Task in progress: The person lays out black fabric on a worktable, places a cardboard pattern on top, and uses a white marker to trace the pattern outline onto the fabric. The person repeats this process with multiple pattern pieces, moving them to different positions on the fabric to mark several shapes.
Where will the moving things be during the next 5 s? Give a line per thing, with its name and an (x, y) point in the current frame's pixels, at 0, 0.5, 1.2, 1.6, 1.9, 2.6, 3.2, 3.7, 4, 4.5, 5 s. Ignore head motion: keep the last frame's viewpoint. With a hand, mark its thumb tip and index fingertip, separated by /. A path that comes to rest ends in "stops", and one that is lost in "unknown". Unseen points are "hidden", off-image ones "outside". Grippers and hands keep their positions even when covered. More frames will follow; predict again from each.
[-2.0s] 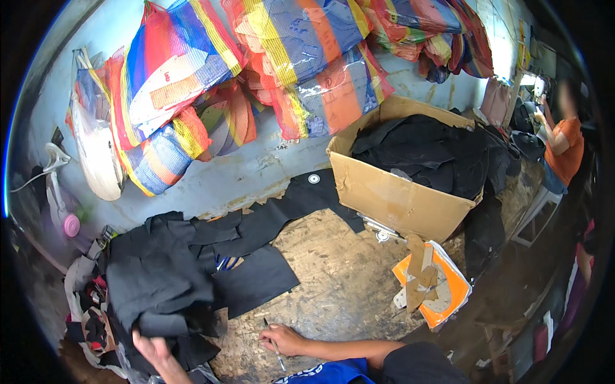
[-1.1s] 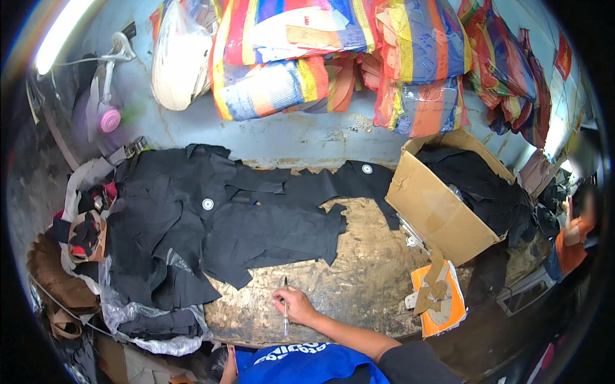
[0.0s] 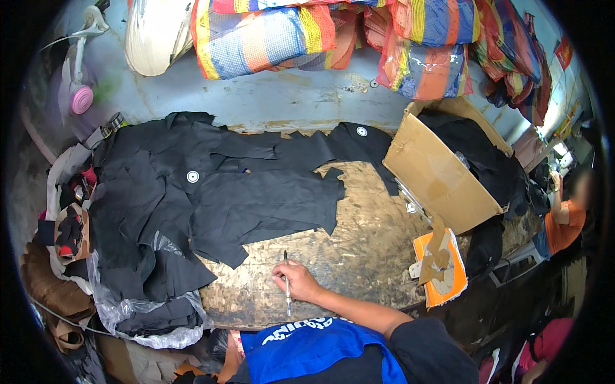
white marker pen: (287, 283) (285, 284) (497, 292) (311, 234) (316, 219) (313, 212) (312, 211) (318, 188) (316, 176) (373, 229) (373, 248)
long black fabric piece with tab: (269, 206) (269, 206) (269, 206) (269, 206) (269, 206) (269, 206) (269, 206) (269, 206) (275, 183) (295, 208) (314, 221)
left hand: (235, 334)/(241, 342) (230, 331)/(237, 339) (236, 342)/(235, 352) (255, 304)/(244, 277) (281, 217)/(263, 199) (238, 362)/(236, 353) (231, 368)/(220, 362) (273, 300)/(261, 283) (275, 299)/(262, 285) (272, 298)/(261, 284) (267, 207)/(246, 202)
right hand: (274, 278)/(277, 274) (272, 278)/(275, 273) (512, 292)/(508, 260) (289, 231)/(301, 203) (299, 217)/(310, 192) (299, 204)/(313, 182) (298, 203)/(312, 182) (307, 178)/(322, 170) (324, 169)/(327, 162) (355, 226)/(361, 215) (368, 233)/(376, 227)

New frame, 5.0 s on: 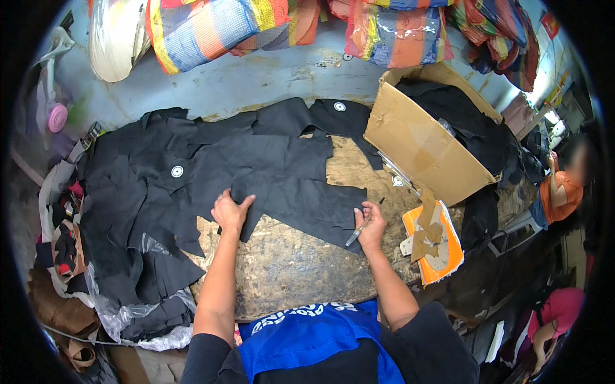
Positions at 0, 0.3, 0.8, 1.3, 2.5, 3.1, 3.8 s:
white marker pen: (361, 227) (363, 228) (366, 229) (365, 225) (367, 213) (304, 153) (424, 268)
long black fabric piece with tab: (298, 204) (297, 230) (273, 244) (260, 238) (292, 215) (263, 171) (263, 171)
black fabric piece with jagged notch: (279, 154) (279, 154) (279, 154) (279, 154) (279, 154) (245, 165) (300, 231)
left hand: (249, 195)/(228, 192) (232, 244)/(224, 253) (163, 267)/(167, 266) (159, 268)/(156, 235) (236, 234)/(226, 238) (227, 240)/(208, 231) (221, 191)/(265, 173)
right hand: (355, 210)/(362, 204) (351, 213)/(358, 204) (351, 214)/(356, 205) (352, 211)/(356, 200) (355, 204)/(366, 192) (304, 150)/(313, 143) (386, 247)/(410, 241)

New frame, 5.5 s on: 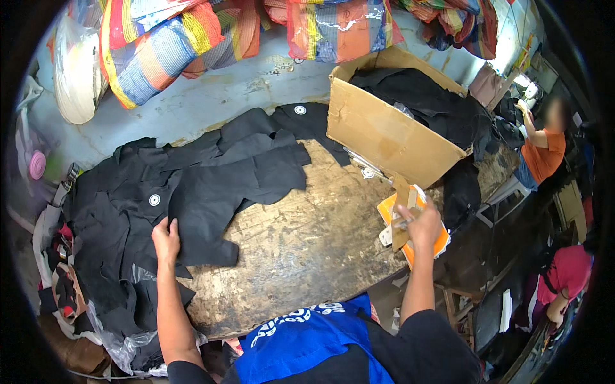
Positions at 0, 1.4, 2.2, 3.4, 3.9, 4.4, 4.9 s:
white marker pen: (415, 206) (358, 203) (350, 215) (402, 215) (355, 227) (282, 160) (259, 127)
long black fabric piece with tab: (269, 173) (269, 173) (269, 173) (269, 173) (269, 173) (232, 177) (230, 166)
black fabric piece with jagged notch: (207, 206) (260, 248) (201, 263) (187, 251) (219, 258) (201, 287) (201, 287)
bunch of cardboard patterns: (406, 209) (330, 167) stops
left hand: (175, 220)/(174, 217) (206, 277)/(201, 272) (167, 291)/(163, 281) (134, 278)/(134, 269) (191, 281)/(189, 273) (252, 282)/(232, 260) (250, 273)/(232, 251)
right hand: (393, 209)/(419, 196) (355, 183)/(361, 181) (314, 207)/(317, 198) (359, 186)/(367, 167) (336, 214)/(338, 208) (276, 148)/(277, 141) (257, 120)/(260, 115)

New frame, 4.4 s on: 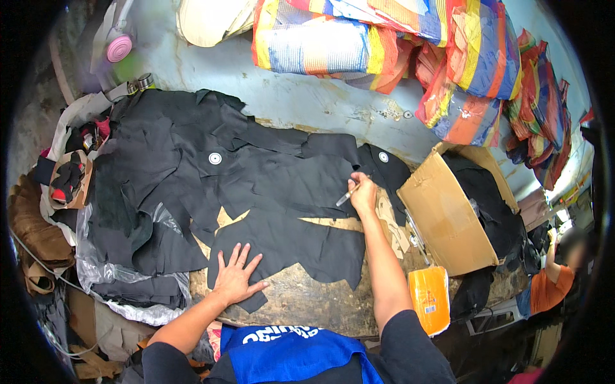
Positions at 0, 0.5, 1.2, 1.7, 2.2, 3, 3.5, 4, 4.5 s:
white marker pen: (349, 194) (345, 155) (445, 179) (457, 212) (377, 229) (355, 247) (424, 256) (425, 248) (386, 248)
long black fabric piece with tab: (298, 184) (300, 172) (352, 166) (339, 236) (319, 271) (299, 232) (325, 240) (314, 231) (290, 231)
left hand: (267, 285)/(258, 256) (270, 277)/(263, 248) (245, 188)/(293, 164) (188, 235)/(217, 185) (231, 264)/(215, 215) (227, 221)/(218, 212) (163, 205)/(160, 206) (175, 201)/(178, 193) (224, 232)/(223, 228)
right hand: (350, 181)/(353, 176) (347, 148)/(351, 145) (411, 123)/(412, 117) (423, 157)/(419, 155) (366, 214)/(371, 210) (355, 227)/(360, 226) (411, 215)/(417, 214) (413, 208)/(418, 206) (378, 221)/(365, 228)

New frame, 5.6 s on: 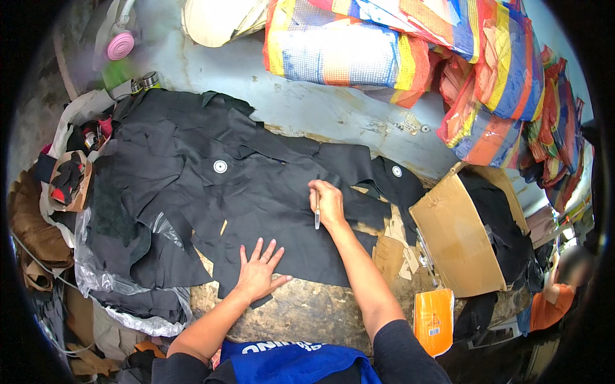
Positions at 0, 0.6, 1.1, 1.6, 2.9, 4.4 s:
white marker pen: (317, 208) (297, 182) (319, 154) (304, 171) (399, 287) (378, 325)
curved black fabric piece: (288, 187) (288, 187) (299, 179) (308, 184) (351, 344) (338, 317)
right hand: (308, 192)/(306, 189) (292, 185)/(303, 160) (317, 149)/(317, 144) (291, 174)/(301, 153) (326, 280)/(327, 257) (372, 320)/(391, 310)

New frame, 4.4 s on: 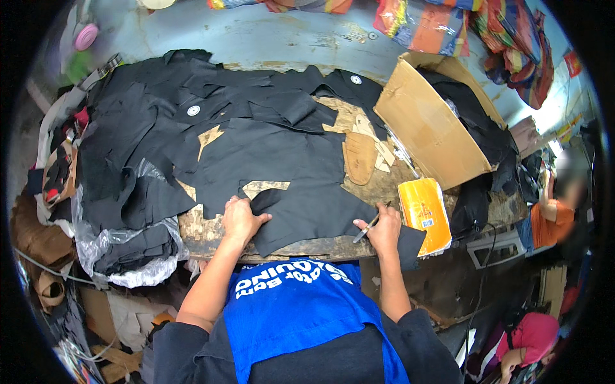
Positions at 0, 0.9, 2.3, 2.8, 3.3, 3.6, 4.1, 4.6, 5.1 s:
white marker pen: (369, 226) (441, 210) (304, 220) (280, 223) (332, 197) (366, 178) (328, 224) stops
curved black fabric piece: (322, 216) (285, 172) (295, 212) (294, 210) (295, 212) stops
left hand: (266, 218)/(249, 208) (183, 160)/(191, 145) (234, 212)/(231, 205) (236, 211)/(231, 205) (232, 211)/(229, 208) (224, 213)/(222, 210) (274, 230)/(276, 215) (239, 222)/(235, 198) (302, 210)/(301, 187)
right hand: (360, 221)/(378, 208) (412, 175)/(411, 167) (281, 230)/(283, 228) (259, 237)/(261, 235) (315, 177)/(312, 176) (358, 169)/(377, 156) (319, 194)/(321, 182) (319, 218)/(321, 206) (322, 213)/(323, 202)

